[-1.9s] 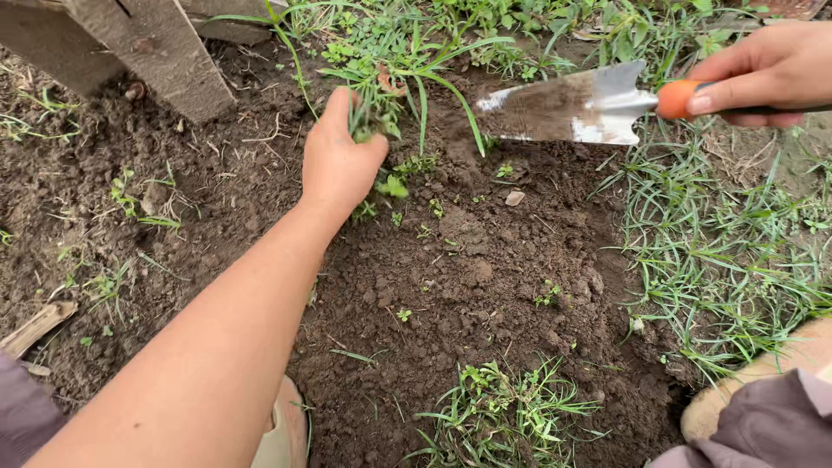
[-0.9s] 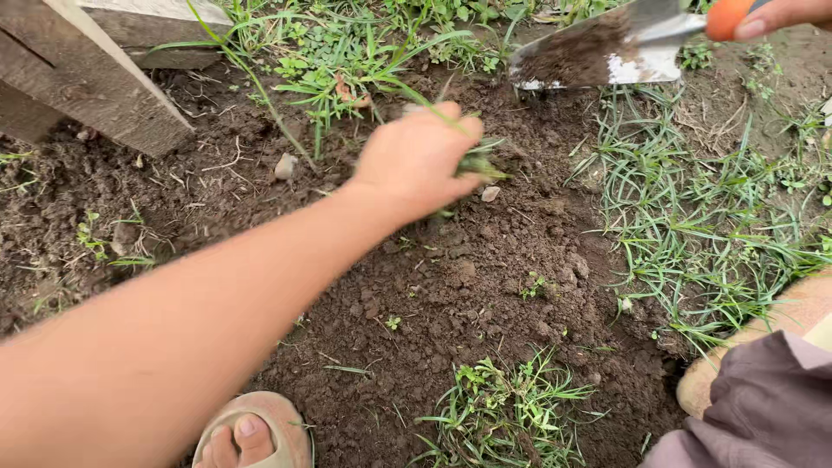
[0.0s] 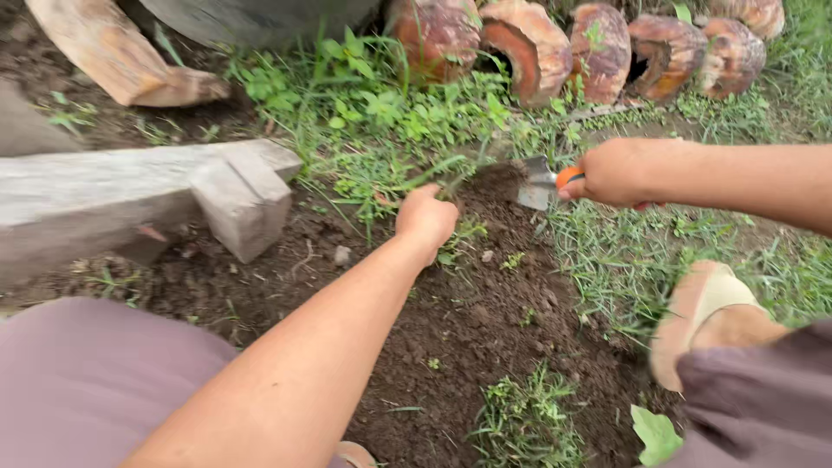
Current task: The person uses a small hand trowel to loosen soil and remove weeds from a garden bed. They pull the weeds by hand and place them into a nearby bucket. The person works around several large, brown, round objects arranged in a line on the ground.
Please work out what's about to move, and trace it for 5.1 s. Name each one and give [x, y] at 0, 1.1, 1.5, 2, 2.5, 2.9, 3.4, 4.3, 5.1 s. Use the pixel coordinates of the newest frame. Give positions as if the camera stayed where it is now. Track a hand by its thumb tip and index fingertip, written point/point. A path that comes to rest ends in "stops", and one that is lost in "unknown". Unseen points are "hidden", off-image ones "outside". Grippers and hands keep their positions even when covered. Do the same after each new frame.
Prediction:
hand trowel with orange and black handle: [551, 181] [540, 155] [538, 162] [587, 97] [572, 160] [600, 137] [634, 157] [643, 150] [648, 178]
small clump of grassy weeds: [450, 214] [470, 167] [433, 134] [477, 134] [542, 250] [546, 241] stops
bunch of leafy weeds with a dry stick: hidden [590, 45] [590, 45] [590, 45] [590, 45] [590, 45] [590, 45] [562, 79] [540, 149]
left hand: [450, 214]/[437, 188] [474, 153]/[449, 138] [447, 138]/[423, 134] [478, 98]/[470, 107] [547, 214]/[547, 212] [522, 175]/[516, 131] [573, 135]/[543, 119] [543, 133]/[540, 129] [529, 135]/[524, 137]
right hand: [559, 197]/[593, 193] [571, 163]/[562, 161] [567, 166]/[554, 168] [627, 109]/[605, 108] [605, 159]/[576, 160] [633, 137]/[614, 134] [651, 160]/[633, 158] [658, 155]/[638, 146] [678, 179]/[653, 176]

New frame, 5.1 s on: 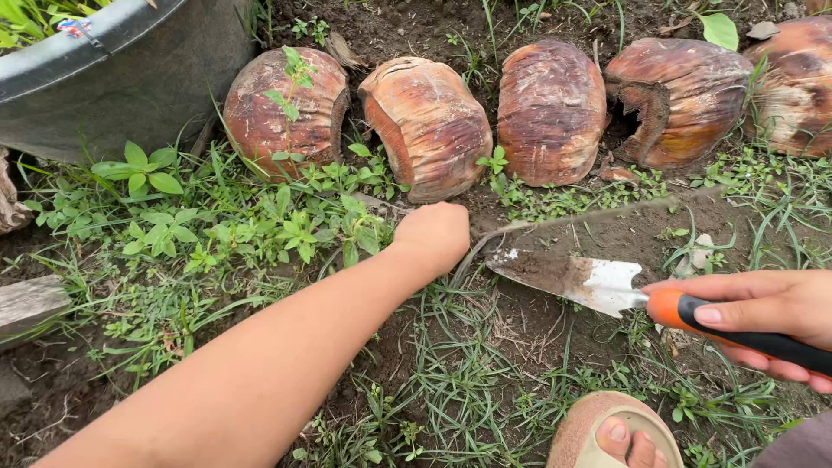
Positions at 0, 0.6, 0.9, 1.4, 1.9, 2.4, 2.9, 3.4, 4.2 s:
hand trowel with orange and black handle: [650, 302] [598, 260] [633, 281] [624, 257] [547, 215] [506, 242] [540, 247] [512, 236] [444, 242]
bunch of leafy weeds with a dry stick: [468, 250] [374, 147] [361, 160] [354, 195] [263, 203] [330, 174] [290, 198] [289, 279] [284, 321]
left hand: [449, 232]/[450, 232] [415, 197]/[387, 166] [392, 190]/[391, 168] [383, 219]/[384, 211] [312, 243]/[296, 223] [361, 210]/[361, 207] [315, 209]/[322, 222] [329, 307]/[290, 313] [298, 341]/[299, 343]
right hand: [698, 314]/[664, 296] [649, 289]/[607, 253] [695, 315]/[646, 276] [691, 294]/[631, 253] [567, 227]/[538, 219] [536, 263]/[501, 225] [576, 255]/[545, 229] [534, 243]/[503, 228] [487, 246]/[436, 229]

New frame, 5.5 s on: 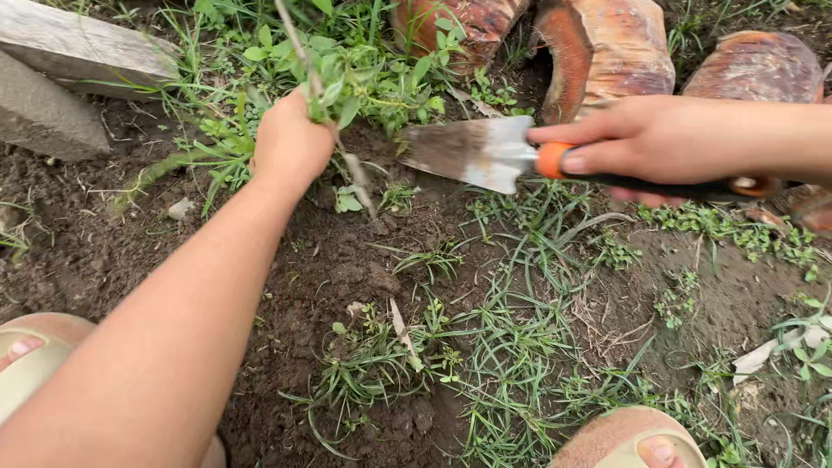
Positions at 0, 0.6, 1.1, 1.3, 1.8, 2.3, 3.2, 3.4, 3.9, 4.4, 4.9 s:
hand trowel with orange and black handle: [553, 160] [563, 189] [410, 188] [546, 170] [393, 187] [409, 187] [514, 163] [490, 149] [471, 152] [504, 157] [446, 163]
bunch of leafy weeds with a dry stick: [325, 104] [340, 203] [287, 139] [268, 118] [284, 164] [275, 96] [244, 109] [286, 96] [271, 67] [217, 61] [290, 58]
left hand: [334, 127]/[327, 98] [335, 209]/[345, 211] [297, 140]/[270, 123] [265, 134]/[262, 109] [304, 206]/[277, 142] [255, 87]/[261, 85] [274, 107]/[266, 97] [304, 104]/[260, 118] [288, 99]/[289, 109] [232, 83]/[228, 68] [276, 75]/[283, 57]
right hand: [555, 168]/[528, 139] [582, 201]/[553, 171] [432, 198]/[410, 162] [535, 183]/[503, 150] [406, 204]/[396, 179] [460, 222]/[415, 160] [553, 191]/[515, 147] [513, 172]/[479, 133] [487, 183]/[456, 137] [521, 183]/[493, 137] [457, 184]/[442, 141]

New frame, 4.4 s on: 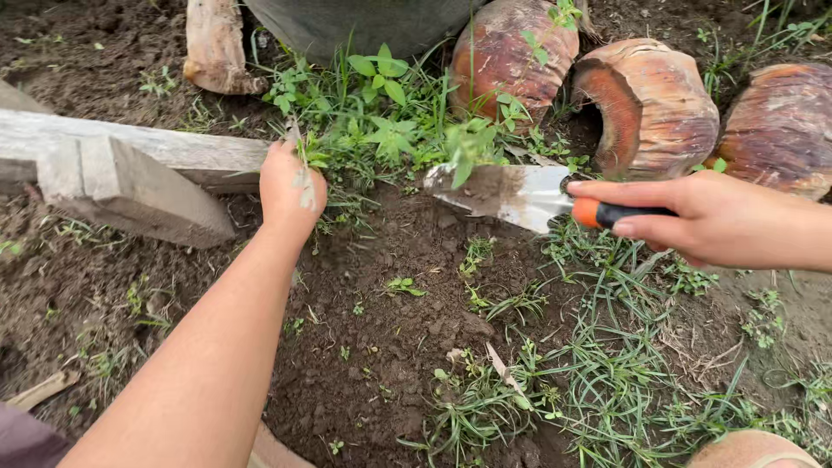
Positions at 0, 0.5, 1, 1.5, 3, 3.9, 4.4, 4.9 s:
hand trowel with orange and black handle: [578, 208] [524, 218] [480, 238] [434, 225] [422, 221] [537, 227] [545, 207] [586, 234]
bunch of leafy weeds with a dry stick: [307, 149] [365, 139] [393, 172] [299, 193] [361, 193] [409, 184] [471, 158] [456, 153]
left hand: [320, 166]/[314, 153] [355, 155]/[358, 139] [377, 163]/[378, 162] [320, 193]/[270, 202] [356, 209]/[354, 200] [400, 190]/[392, 193] [475, 174]/[449, 172] [445, 164]/[433, 162]
right hand: [599, 230]/[565, 191] [539, 235]/[516, 198] [508, 261]/[470, 217] [464, 244]/[442, 208] [456, 248]/[415, 211] [574, 249]/[542, 206] [563, 232]/[544, 190] [601, 249]/[579, 217]

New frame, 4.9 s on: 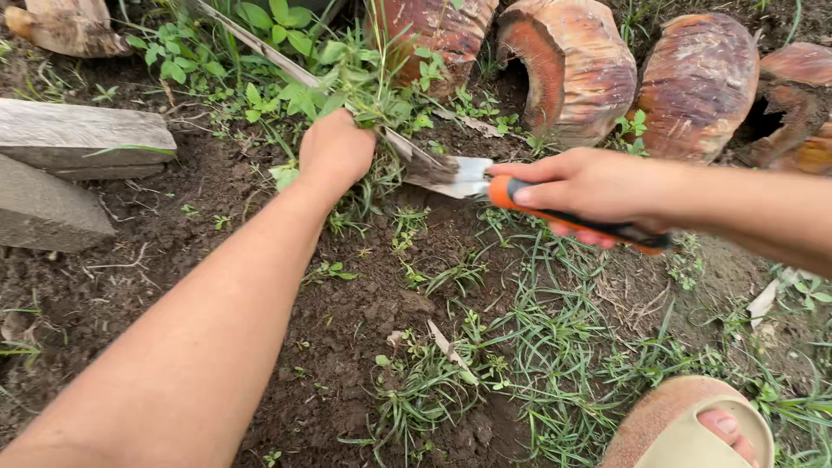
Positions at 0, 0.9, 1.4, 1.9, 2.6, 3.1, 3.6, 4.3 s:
hand trowel with orange and black handle: [507, 191] [471, 168] [481, 169] [575, 148] [459, 148] [448, 163] [481, 138] [430, 125]
bunch of leafy weeds with a dry stick: [370, 117] [431, 100] [409, 93] [252, 71] [348, 96] [313, 107] [256, 82] [256, 98]
left hand: [359, 130]/[347, 128] [428, 118]/[421, 92] [415, 91]/[415, 94] [249, 44]/[248, 47] [352, 103]/[347, 105] [319, 119]/[310, 99] [262, 90]/[242, 81] [252, 74]/[248, 79]
right hand: [522, 205]/[499, 175] [476, 185]/[467, 143] [512, 204]/[481, 151] [611, 169]/[579, 132] [503, 183]/[466, 136] [474, 175]/[455, 146] [489, 150]/[463, 122] [471, 154]/[434, 113]

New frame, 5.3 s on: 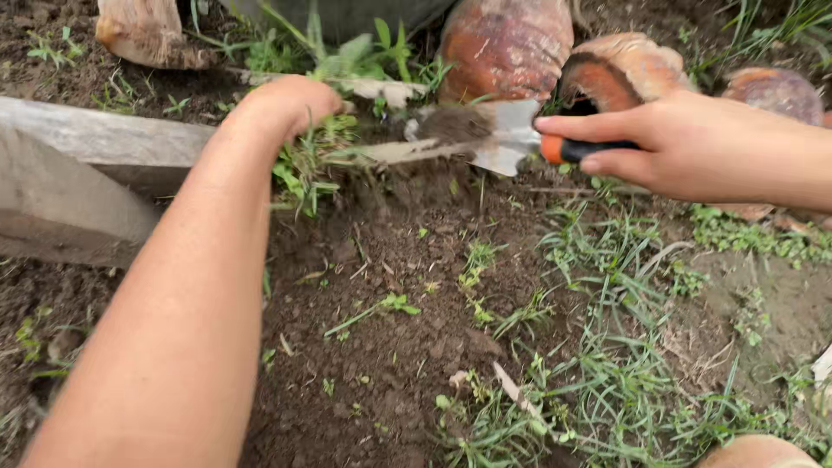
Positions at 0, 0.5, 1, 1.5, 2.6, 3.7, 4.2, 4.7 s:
hand trowel with orange and black handle: [546, 144] [412, 151] [471, 130] [377, 143] [608, 149] [587, 116] [559, 166] [590, 168]
bunch of leafy weeds with a dry stick: [325, 110] [331, 63] [261, 46] [283, 33] [334, 74] [296, 104] [403, 56] [333, 79]
left hand: [310, 110]/[319, 105] [329, 99]/[330, 102] [276, 70]/[246, 65] [281, 53]/[271, 59] [345, 82]/[325, 78] [300, 39]/[294, 50] [393, 81]/[384, 79] [351, 75]/[350, 75]
right hand: [579, 171]/[536, 132] [430, 173]/[411, 130] [487, 138]/[456, 116] [389, 161]/[374, 126] [623, 161]/[582, 124] [637, 154]/[595, 98] [601, 199]/[564, 146] [636, 198]/[594, 146]

